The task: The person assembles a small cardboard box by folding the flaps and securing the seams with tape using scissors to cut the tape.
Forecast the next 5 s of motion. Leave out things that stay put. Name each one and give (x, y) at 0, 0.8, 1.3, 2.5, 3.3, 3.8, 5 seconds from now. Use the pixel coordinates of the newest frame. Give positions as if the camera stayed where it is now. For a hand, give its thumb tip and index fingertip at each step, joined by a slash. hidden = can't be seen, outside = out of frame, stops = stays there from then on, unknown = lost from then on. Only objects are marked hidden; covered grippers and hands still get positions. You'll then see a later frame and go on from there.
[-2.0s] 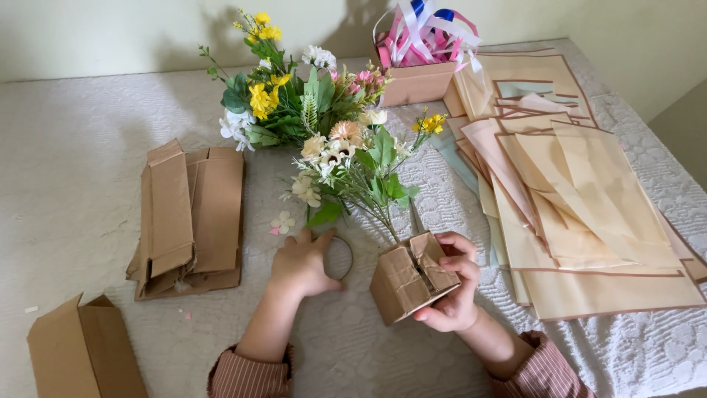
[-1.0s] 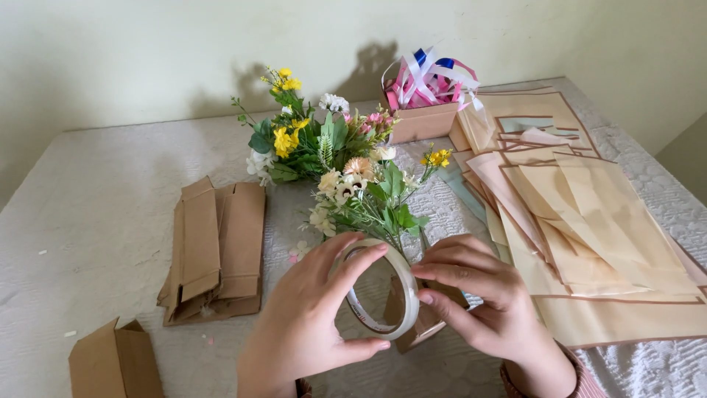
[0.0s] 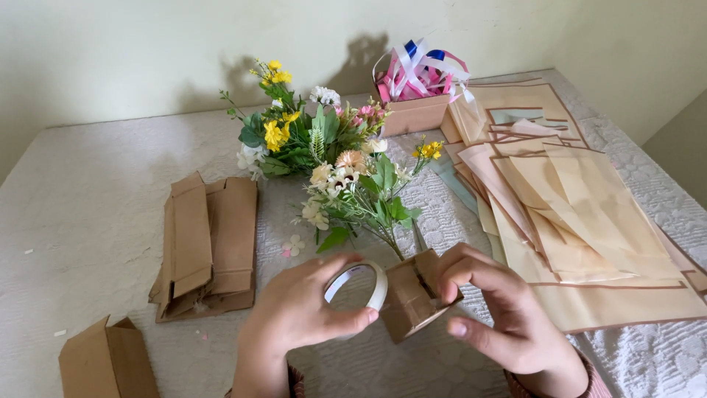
small cardboard box: (415, 294) (415, 294) (415, 294) (415, 294) (415, 294) (414, 279) (413, 282)
roll of clear tape: (353, 296) (353, 362) (354, 365) (362, 358) (361, 358) (361, 356) (357, 354)
left hand: (376, 314)/(360, 260) (382, 349)/(402, 345) (387, 343)/(380, 357) (400, 320)/(390, 359) (399, 322)/(398, 357) (398, 314)/(400, 351) (392, 316)/(407, 341)
right hand: (447, 321)/(446, 306) (445, 288)/(456, 296) (475, 283)/(480, 292) (467, 285)/(482, 290) (450, 284)/(443, 268) (450, 316)/(421, 281) (421, 325)/(394, 246)

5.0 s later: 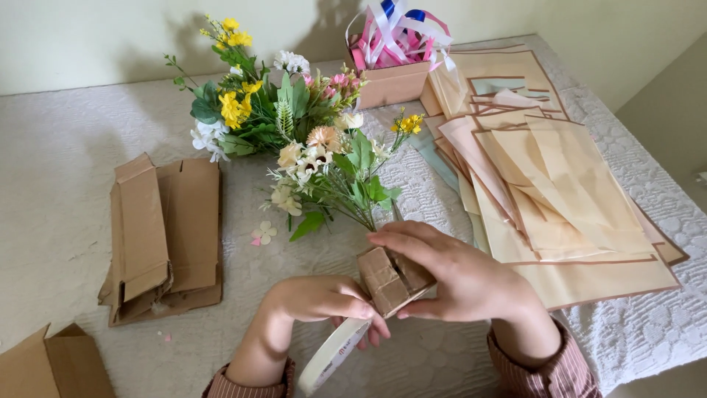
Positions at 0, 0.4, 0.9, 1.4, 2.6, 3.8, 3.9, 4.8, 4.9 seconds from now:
small cardboard box: (393, 279) (385, 267) (398, 254) (385, 244) stops
roll of clear tape: (334, 354) (329, 346) (342, 325) (350, 326) (357, 318) (364, 325) (363, 322) (294, 279) (284, 279)
blue-handled scissors: (398, 214) (398, 214) (398, 214) (422, 267) (476, 290) (444, 301) (440, 299) (426, 227) (432, 245)
left hand: (371, 312)/(387, 335) (358, 309)/(377, 326) (369, 283)/(379, 304) (370, 282)/(388, 301) (366, 271)/(382, 288) (376, 277)/(390, 294) (378, 278)/(390, 294) (282, 253)/(283, 263) (273, 253)/(268, 264)
right hand: (402, 319)/(372, 237) (392, 305)/(365, 235) (404, 281)/(383, 212) (407, 285)/(410, 234) (541, 337)/(465, 298) (474, 350)/(460, 321) (469, 352)/(456, 324) (421, 261)/(419, 211) (426, 270)/(419, 216)

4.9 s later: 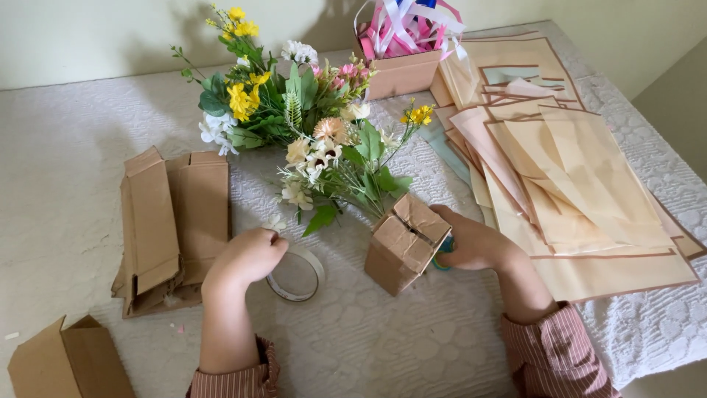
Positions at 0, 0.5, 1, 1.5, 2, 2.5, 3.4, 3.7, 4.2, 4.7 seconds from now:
small cardboard box: (405, 243) (405, 243) (420, 243) (419, 252) (376, 267) (385, 285) (374, 243) (356, 229) (366, 237) (364, 237)
left hand: (283, 247)/(277, 258) (327, 228)/(322, 204) (389, 262)/(399, 228) (418, 285)/(401, 244) (404, 316)/(385, 288) (409, 363)/(395, 326) (385, 297)/(336, 233) (367, 285)/(340, 228) (377, 295)/(342, 234) (376, 293)/(342, 232)
right hand: (437, 264)/(429, 209) (425, 314)/(434, 261) (400, 283)/(402, 277) (409, 313)/(447, 281) (395, 323)/(398, 293) (410, 359)/(407, 339) (383, 320)/(432, 246) (376, 292)/(406, 233) (380, 300)/(415, 254) (378, 299)/(394, 258)

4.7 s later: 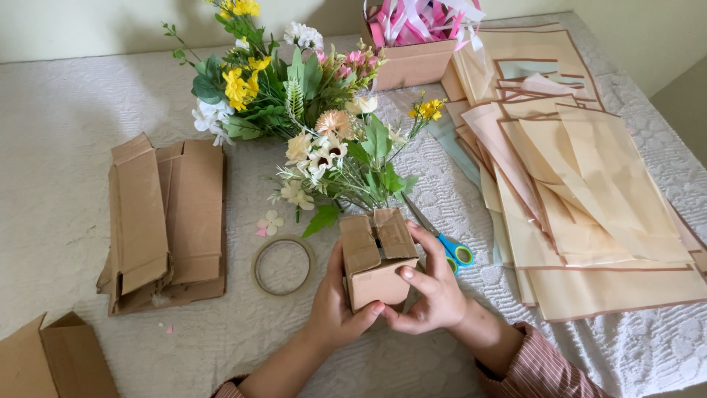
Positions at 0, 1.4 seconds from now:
small cardboard box: (378, 260) (394, 283)
left hand: (381, 304)/(346, 235) (407, 327)/(405, 319)
right hand: (381, 309)/(402, 269) (433, 300)/(393, 270)

